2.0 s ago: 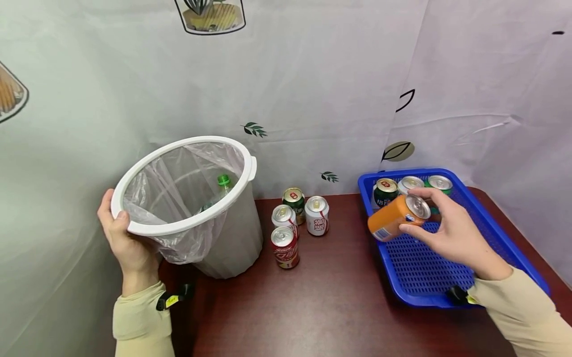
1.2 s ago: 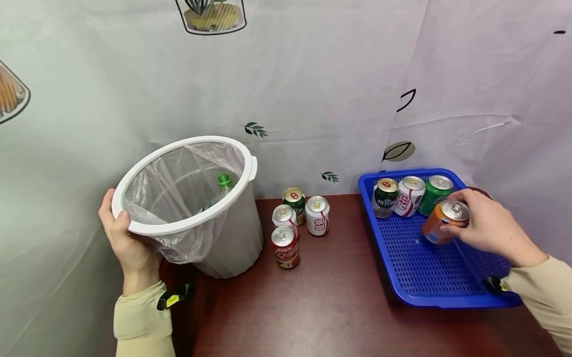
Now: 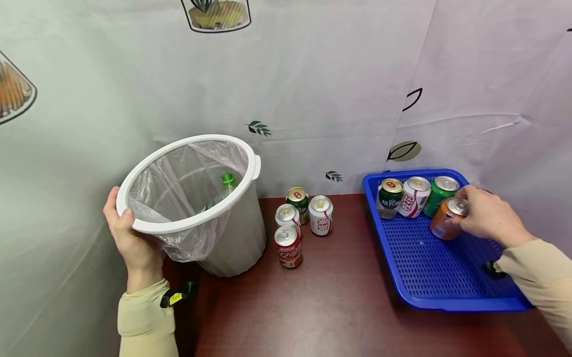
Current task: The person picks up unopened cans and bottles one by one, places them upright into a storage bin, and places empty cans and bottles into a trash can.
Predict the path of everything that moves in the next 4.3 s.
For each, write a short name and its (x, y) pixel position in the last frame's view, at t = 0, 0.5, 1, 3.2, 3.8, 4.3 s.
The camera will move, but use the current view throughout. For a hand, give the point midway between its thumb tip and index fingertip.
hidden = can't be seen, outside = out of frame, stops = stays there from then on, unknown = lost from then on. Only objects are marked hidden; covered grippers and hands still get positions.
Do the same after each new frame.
orange soda can: (449, 218) (447, 218) (448, 218) (435, 222) stops
blue plastic basket: (449, 248) (449, 248) (449, 248) (443, 248) (422, 251) (420, 250)
left hand: (115, 200) (114, 201) (114, 200) (113, 199) (111, 201) (125, 211)
right hand: (456, 212) (454, 211) (454, 211) (502, 247) (479, 249) (476, 246)

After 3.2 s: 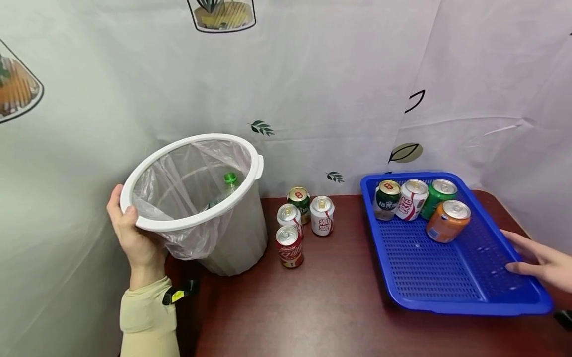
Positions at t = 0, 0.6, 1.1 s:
blue plastic basket: (444, 250) (422, 252) (420, 251)
left hand: (117, 196) (115, 198) (130, 208)
right hand: (503, 249) (479, 251) (477, 248)

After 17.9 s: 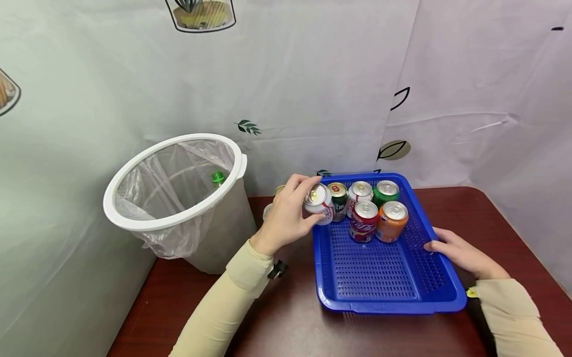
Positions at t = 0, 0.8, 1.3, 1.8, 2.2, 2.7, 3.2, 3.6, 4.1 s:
white diet cola can: (319, 203) (334, 215) (336, 219) stops
left hand: (320, 197) (336, 209) (334, 216) (338, 220) (340, 216) (339, 215) (339, 216) (327, 212) (291, 205)

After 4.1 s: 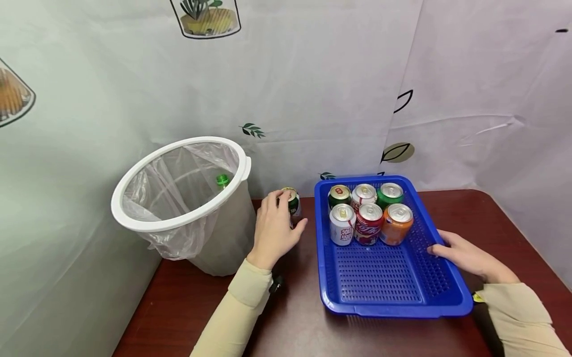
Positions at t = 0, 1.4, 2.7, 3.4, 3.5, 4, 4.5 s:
white diet cola can: hidden (284, 220) (295, 224) (300, 224) stops
left hand: (295, 207) (278, 218) (292, 226) stops

